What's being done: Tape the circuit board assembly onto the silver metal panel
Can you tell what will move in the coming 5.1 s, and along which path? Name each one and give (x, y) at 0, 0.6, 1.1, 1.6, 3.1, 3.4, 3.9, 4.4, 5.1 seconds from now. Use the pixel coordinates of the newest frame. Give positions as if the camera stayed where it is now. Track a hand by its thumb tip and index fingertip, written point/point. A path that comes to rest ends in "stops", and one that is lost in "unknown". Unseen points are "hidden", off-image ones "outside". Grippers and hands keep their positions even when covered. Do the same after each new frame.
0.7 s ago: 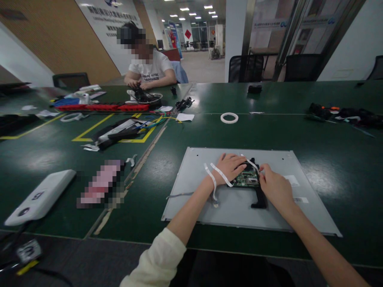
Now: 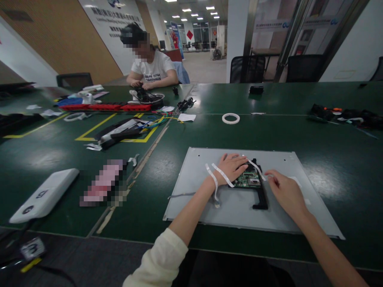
white tape strip: (223, 175) (223, 175) (223, 175) (220, 174) (263, 196) (263, 196) (264, 196) (265, 197) (265, 202)
right hand: (270, 179)/(265, 176) (278, 196)/(270, 184) (276, 190)/(266, 182) (233, 183)/(236, 178) (275, 190)/(277, 187) (273, 192)/(276, 189) (270, 194)/(275, 188) (280, 194)/(281, 185) (230, 213)/(220, 208)

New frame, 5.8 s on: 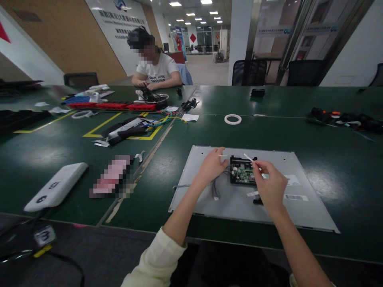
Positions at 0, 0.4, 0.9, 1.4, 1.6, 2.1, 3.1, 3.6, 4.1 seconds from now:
white tape strip: (247, 158) (243, 160) (228, 161) (220, 169) (220, 170) (219, 166) (222, 174) stops
left hand: (227, 162)/(227, 150) (212, 181)/(221, 165) (206, 174)/(217, 167) (206, 174)/(220, 164) (208, 175)/(223, 168) (210, 176)/(221, 166) (216, 171)/(222, 161) (225, 181)/(223, 161) (227, 187)/(224, 159)
right hand: (257, 165)/(255, 164) (253, 168)/(250, 166) (235, 170)/(232, 170) (228, 184)/(227, 187) (227, 184)/(226, 187) (225, 184)/(220, 180) unknown

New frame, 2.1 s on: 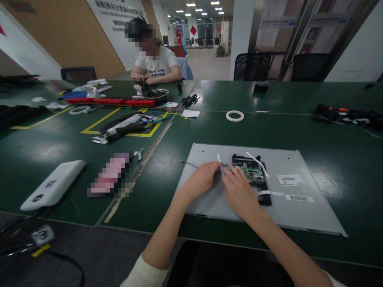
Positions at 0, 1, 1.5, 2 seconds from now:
white tape strip: (221, 165) (224, 173) stops
left hand: (211, 175)/(223, 165) (218, 170)/(224, 159) (227, 180)/(225, 159) (229, 187)/(226, 158)

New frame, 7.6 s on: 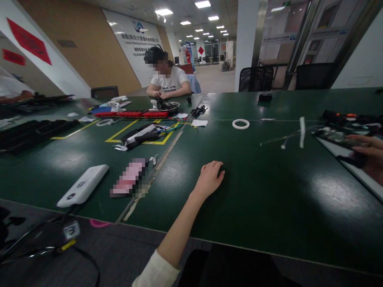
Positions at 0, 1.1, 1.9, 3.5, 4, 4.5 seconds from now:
circuit board assembly in black bracket: (338, 140) (262, 175) (251, 173) stops
white tape strip: hidden hidden hidden hidden (252, 161) (202, 170)
white tape strip: (302, 132) (234, 180) (223, 182) (226, 184) (226, 183) hidden
left hand: (224, 172)/(225, 165) (245, 151)/(249, 156) (240, 160)/(243, 159) (238, 164)/(239, 164) (238, 164)/(239, 162) (233, 164)/(235, 164)
right hand: (345, 153)/(340, 142) (279, 181)/(272, 177) (266, 181)/(261, 174) unknown

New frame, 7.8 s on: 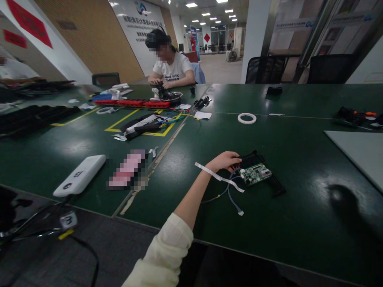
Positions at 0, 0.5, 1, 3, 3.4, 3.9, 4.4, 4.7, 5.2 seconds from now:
circuit board assembly in black bracket: (256, 172) (258, 172) (261, 172) (255, 169) (255, 165) (257, 161) (255, 162) (256, 166) (258, 160)
silver metal panel: (364, 155) (364, 155) (364, 155) (334, 153) (322, 161) (312, 167) (300, 172) (288, 176) (283, 177)

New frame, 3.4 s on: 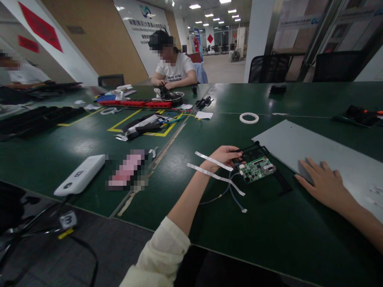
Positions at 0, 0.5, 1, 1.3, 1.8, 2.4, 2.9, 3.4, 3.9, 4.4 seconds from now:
circuit board assembly in black bracket: (257, 167) (258, 163) (256, 163) (258, 168) (259, 162) (266, 184) (295, 160) (289, 161) (290, 159) (286, 164)
silver metal panel: (329, 163) (319, 170) (305, 176) (292, 180) (286, 180) (284, 179) (283, 177) (276, 180) (280, 180) (280, 180)
white tape strip: (233, 185) (234, 184) (233, 184) (230, 186) (231, 186) (231, 188) (249, 145) (246, 150) (247, 150) (247, 156)
left hand: (243, 156)/(246, 155) (242, 152)/(245, 151) (241, 153)/(244, 151) (244, 155)/(245, 154) (243, 152)/(245, 149) (256, 165)/(258, 160) (238, 147)/(240, 144) (242, 171)/(244, 158) (243, 149)/(248, 155) (252, 161)/(252, 161)
right hand: (299, 177)/(301, 162) (286, 186)/(287, 166) (277, 204)/(272, 178) (273, 213)/(262, 187) (281, 202)/(267, 185) (290, 190)/(282, 179) (315, 176)/(311, 165) (308, 175)/(305, 165) (311, 175)/(308, 165) (308, 178)/(305, 167)

